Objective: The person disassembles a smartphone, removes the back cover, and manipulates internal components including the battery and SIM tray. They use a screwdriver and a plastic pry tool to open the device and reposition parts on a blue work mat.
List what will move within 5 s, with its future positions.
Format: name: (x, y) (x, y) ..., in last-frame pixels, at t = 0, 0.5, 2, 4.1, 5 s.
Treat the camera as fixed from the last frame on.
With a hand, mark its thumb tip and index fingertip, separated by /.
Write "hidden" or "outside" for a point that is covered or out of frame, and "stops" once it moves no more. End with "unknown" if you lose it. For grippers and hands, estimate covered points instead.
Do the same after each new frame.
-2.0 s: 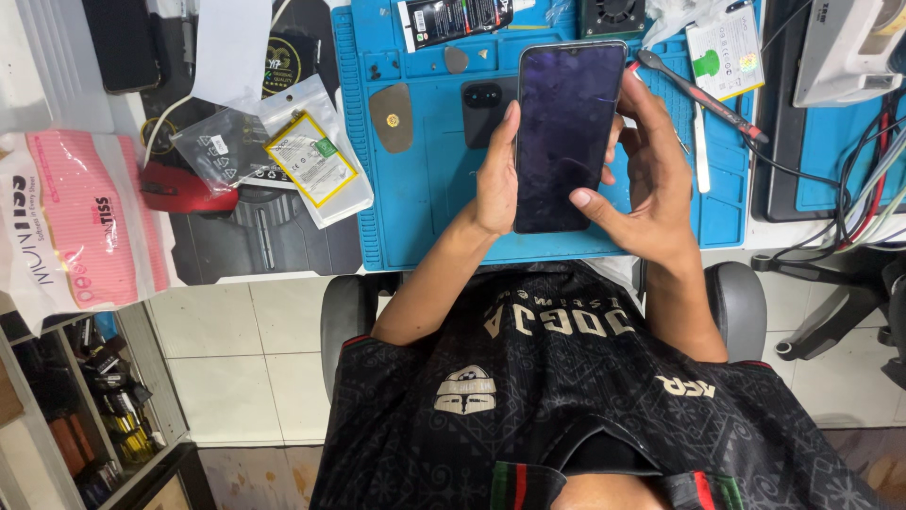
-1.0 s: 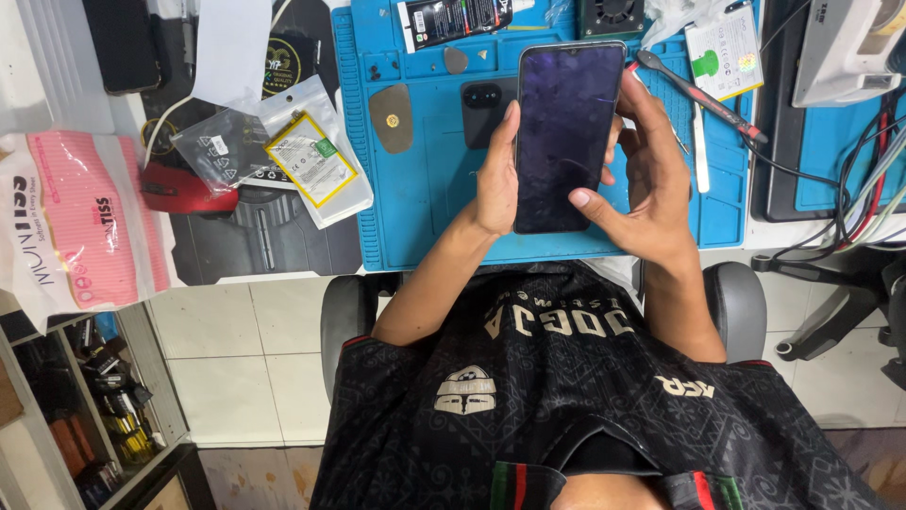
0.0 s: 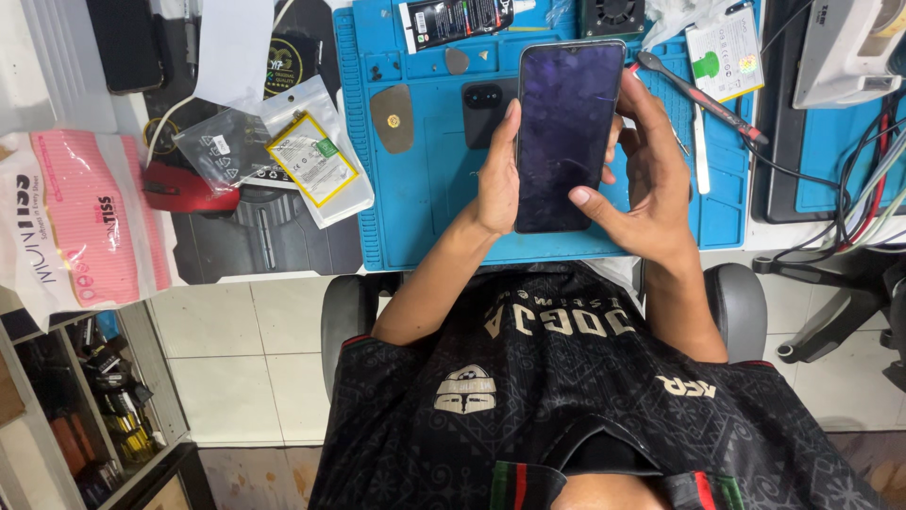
OPPO smartphone without back cover: (566, 137) (566, 138) (545, 123) (511, 186) (534, 177)
left hand: (509, 102)/(598, 123) (509, 102)/(600, 126) (482, 110)/(552, 85) unknown
right hand: (570, 191)/(630, 85) (570, 192)/(629, 84) (631, 131)/(543, 137) (532, 229)/(545, 131) (549, 219)/(575, 127)

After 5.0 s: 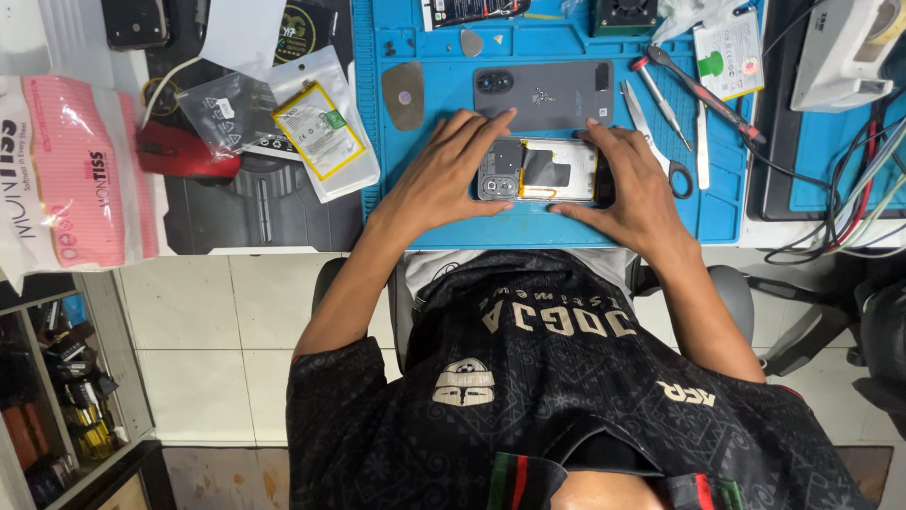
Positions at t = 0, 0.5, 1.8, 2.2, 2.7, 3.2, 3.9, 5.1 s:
silver screwdriver with red cap: (661, 101) (661, 101) (661, 101) (661, 101) (662, 97) (683, 65) (689, 49) (742, 84)
left hand: (503, 212)/(508, 108) (508, 122)/(511, 112) (489, 224)/(497, 125) (491, 222)/(495, 124) (492, 133)/(497, 63) (509, 62)/(536, 33) (582, 113)/(580, 105) (592, 105)/(611, 116)
right hand: (556, 212)/(592, 121) (627, 130)/(556, 142) (566, 224)/(576, 133) (583, 207)/(610, 118) (677, 124)/(689, 111) (682, 94)/(687, 91) (667, 81)/(724, 7) (639, 91)/(709, 81)

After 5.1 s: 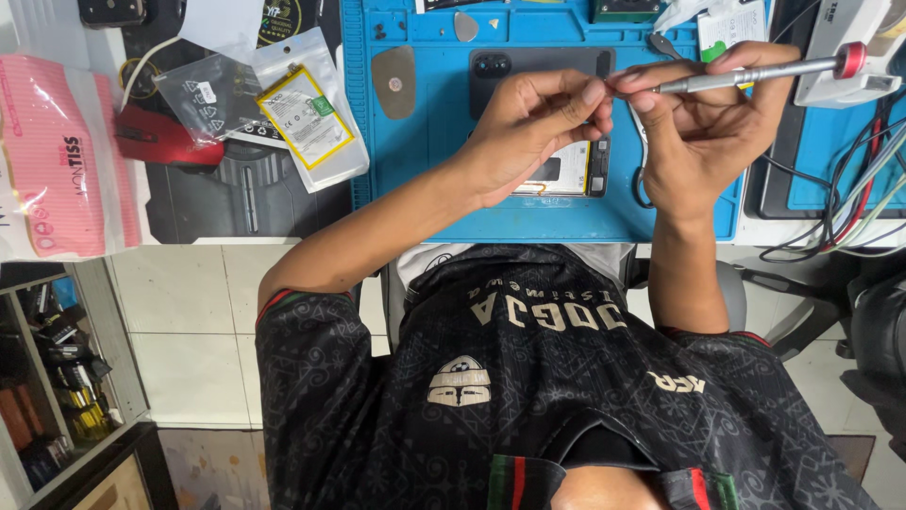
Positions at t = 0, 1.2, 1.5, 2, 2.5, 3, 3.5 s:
OPPO smartphone without back cover: (545, 169) (545, 169) (545, 169) (545, 151) (624, 138) (585, 136) (573, 126)
silver screwdriver with red cap: (750, 75) (674, 99) (685, 111) (675, 114) (677, 118) (684, 129) (684, 129)
left hand: (592, 94)/(610, 106) (509, 144)/(514, 84) (473, 209)/(477, 112) (554, 200)/(543, 92) (644, 200)/(625, 66) (620, 144)/(569, 41) (545, 154)/(542, 117)
right hand: (641, 80)/(716, 70) (668, 113)/(667, 93) (687, 124)/(691, 104) (682, 143)/(676, 107) (683, 158)/(688, 130) (596, 180)/(612, 149) (571, 158)/(571, 127)

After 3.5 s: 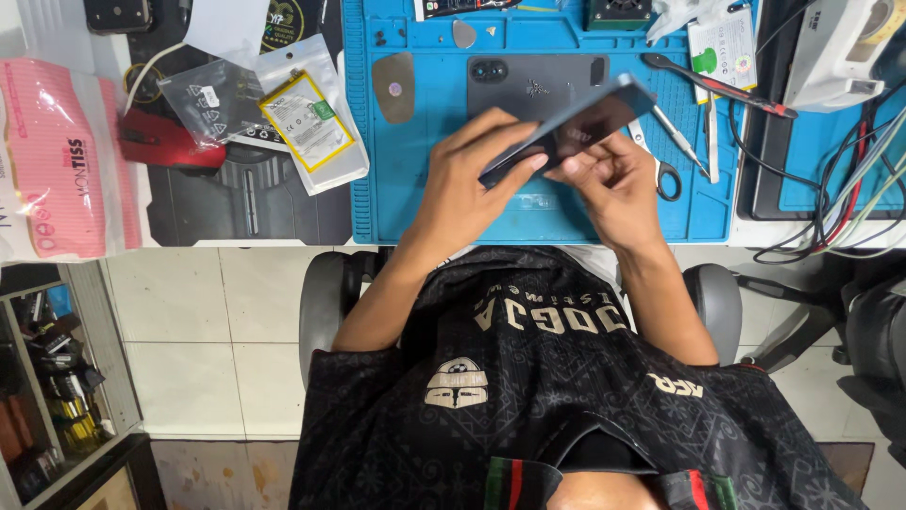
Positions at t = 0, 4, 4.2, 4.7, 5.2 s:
OPPO smartphone without back cover: (569, 132) (558, 158) stops
left hand: (542, 159)/(539, 123) (545, 170)/(552, 149) stops

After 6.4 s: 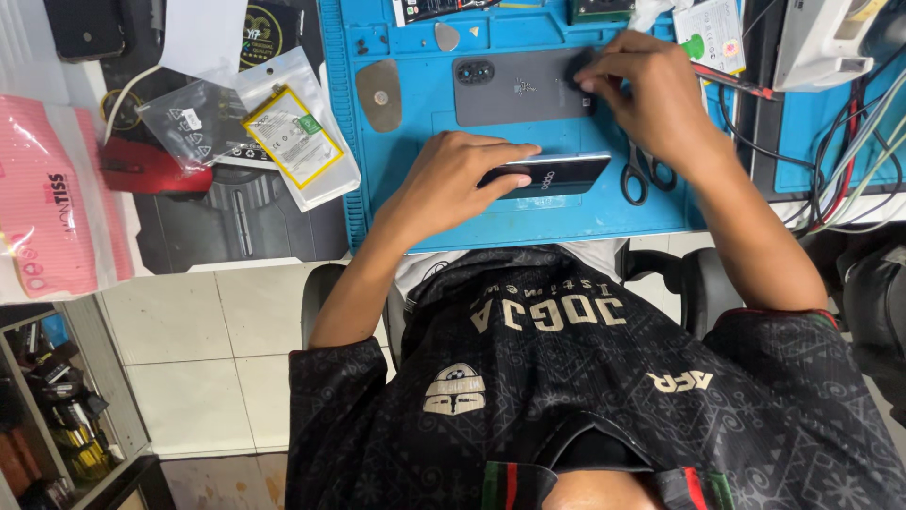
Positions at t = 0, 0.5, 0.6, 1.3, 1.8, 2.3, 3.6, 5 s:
OPPO smartphone without back cover: (546, 174) (530, 182) (526, 186) (511, 193) (514, 192) (516, 191) (533, 169) (532, 177)
SIM tray: hidden hidden hidden hidden (573, 165) (571, 160) (543, 87) (543, 87)
left hand: (528, 184)/(537, 153) (517, 184)/(541, 154) (518, 183)/(545, 154) (511, 185)/(534, 162) (514, 185)/(536, 163) (516, 185)/(537, 160) (520, 174)/(526, 147) (519, 192)/(512, 177)
right hand: (590, 91)/(583, 84) (593, 166)/(584, 154) (591, 170)/(584, 158) (565, 174)/(580, 168) (575, 159)/(576, 162) (575, 147)/(569, 147) (596, 138)/(586, 124) (707, 40)/(723, 23)

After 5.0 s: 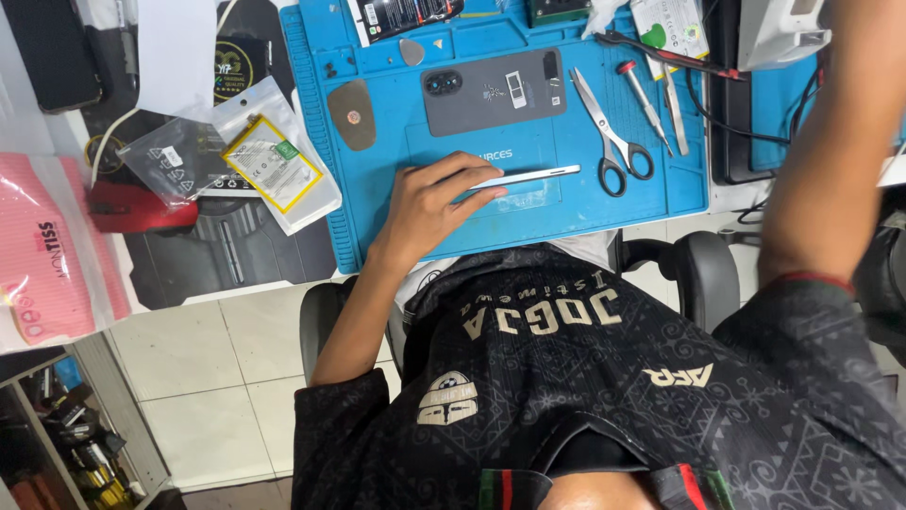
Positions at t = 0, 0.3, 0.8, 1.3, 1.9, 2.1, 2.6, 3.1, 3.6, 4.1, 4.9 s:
small grey pry pick: (412, 52) (412, 52) (412, 52) (412, 52) (442, 56) (453, 57) (591, 157) (575, 177) stops
left hand: (501, 194)/(493, 179) (500, 195)/(495, 177) (503, 196)/(498, 179) (500, 198)/(498, 182) (506, 200)/(502, 187) (507, 196)/(505, 181) (506, 183)/(504, 162) (505, 186)/(504, 165) (504, 188)/(503, 168) stops
right hand: (678, 25)/(692, 7) (683, 42)/(694, 30) (631, 86)/(631, 71) (584, 83)/(595, 65) (431, 44)/(430, 36) (458, 66)/(455, 54) (595, 156)/(602, 157) (576, 173)/(587, 180) (576, 174)/(585, 179) (570, 176)/(578, 179) (575, 182)/(578, 181)

